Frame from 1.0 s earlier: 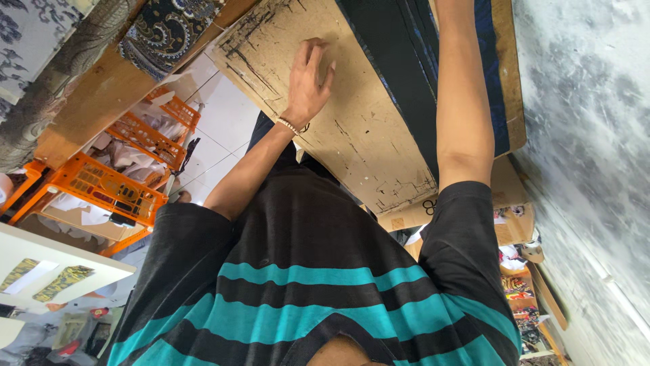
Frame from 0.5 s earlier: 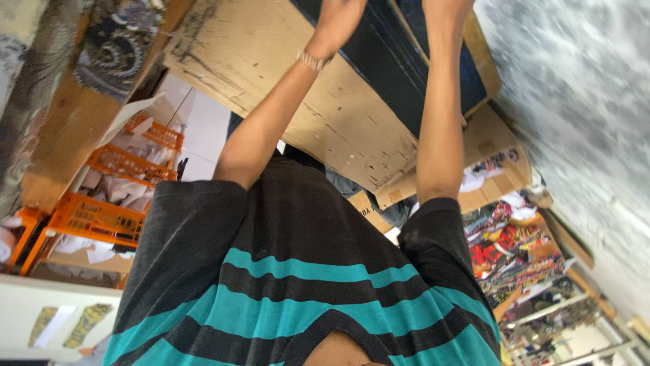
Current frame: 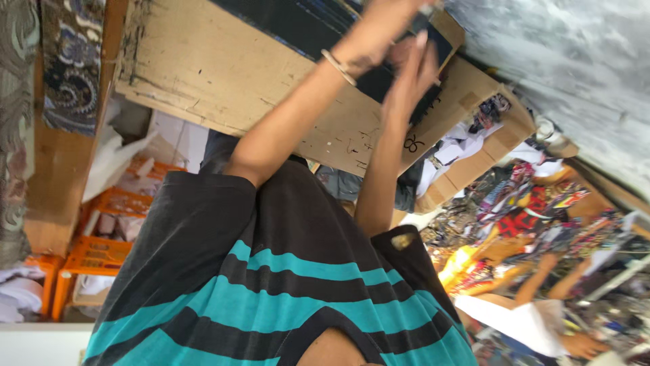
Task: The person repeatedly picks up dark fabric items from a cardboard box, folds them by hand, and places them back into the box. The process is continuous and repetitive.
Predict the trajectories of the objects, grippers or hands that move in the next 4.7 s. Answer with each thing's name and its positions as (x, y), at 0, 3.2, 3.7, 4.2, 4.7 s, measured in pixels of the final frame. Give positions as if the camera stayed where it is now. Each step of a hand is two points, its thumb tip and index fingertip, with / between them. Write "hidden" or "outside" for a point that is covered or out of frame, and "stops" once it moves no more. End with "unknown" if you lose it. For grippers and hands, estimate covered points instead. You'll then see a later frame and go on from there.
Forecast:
dark fabric strip with blue floral print: (406, 43) (350, 141) stops
plain black fabric strip: hidden (357, 185) (368, 182) (367, 177) (374, 180)
left hand: (455, 8)/(459, 5) (266, 108)/(265, 83) (311, 152)/(317, 136) (299, 146)/(301, 133) (308, 149)/(308, 138)
right hand: (425, 38)/(413, 34) (381, 189)/(380, 192) (351, 178)/(357, 182) (356, 174)/(355, 180) (385, 189)/(380, 192)

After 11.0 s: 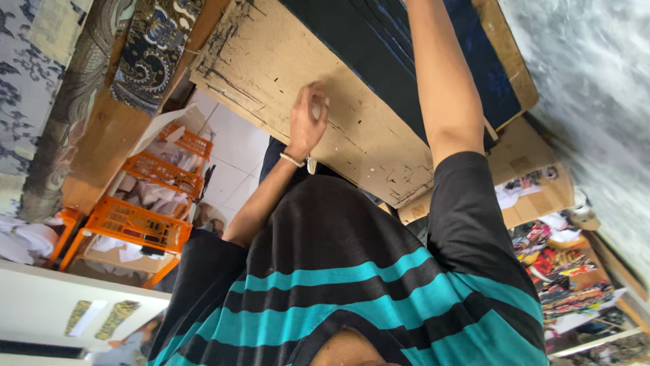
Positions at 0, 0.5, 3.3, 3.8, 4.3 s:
dark fabric strip with blue floral print: (483, 59) (490, 115) (390, 103) (391, 97) (394, 136)
left hand: (324, 102)/(320, 85) (437, 49)/(449, 40) unknown

